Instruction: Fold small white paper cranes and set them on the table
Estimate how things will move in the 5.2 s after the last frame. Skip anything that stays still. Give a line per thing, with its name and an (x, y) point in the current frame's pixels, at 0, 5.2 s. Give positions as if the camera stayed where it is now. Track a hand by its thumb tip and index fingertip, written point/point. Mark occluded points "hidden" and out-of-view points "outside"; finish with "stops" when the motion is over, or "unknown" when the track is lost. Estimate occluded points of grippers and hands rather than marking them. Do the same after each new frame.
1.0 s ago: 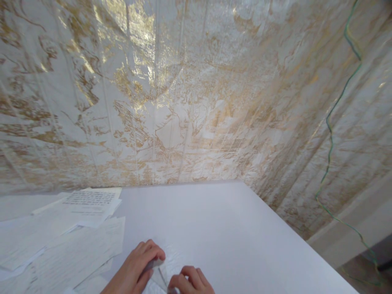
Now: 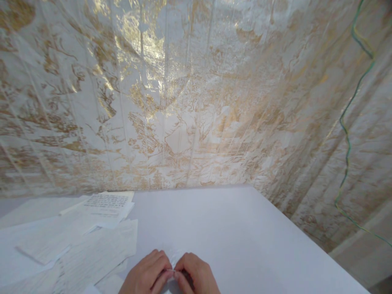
white folded origami paper: (171, 285) outside
right hand: (174, 274)/(174, 278) (186, 293)/(184, 293)

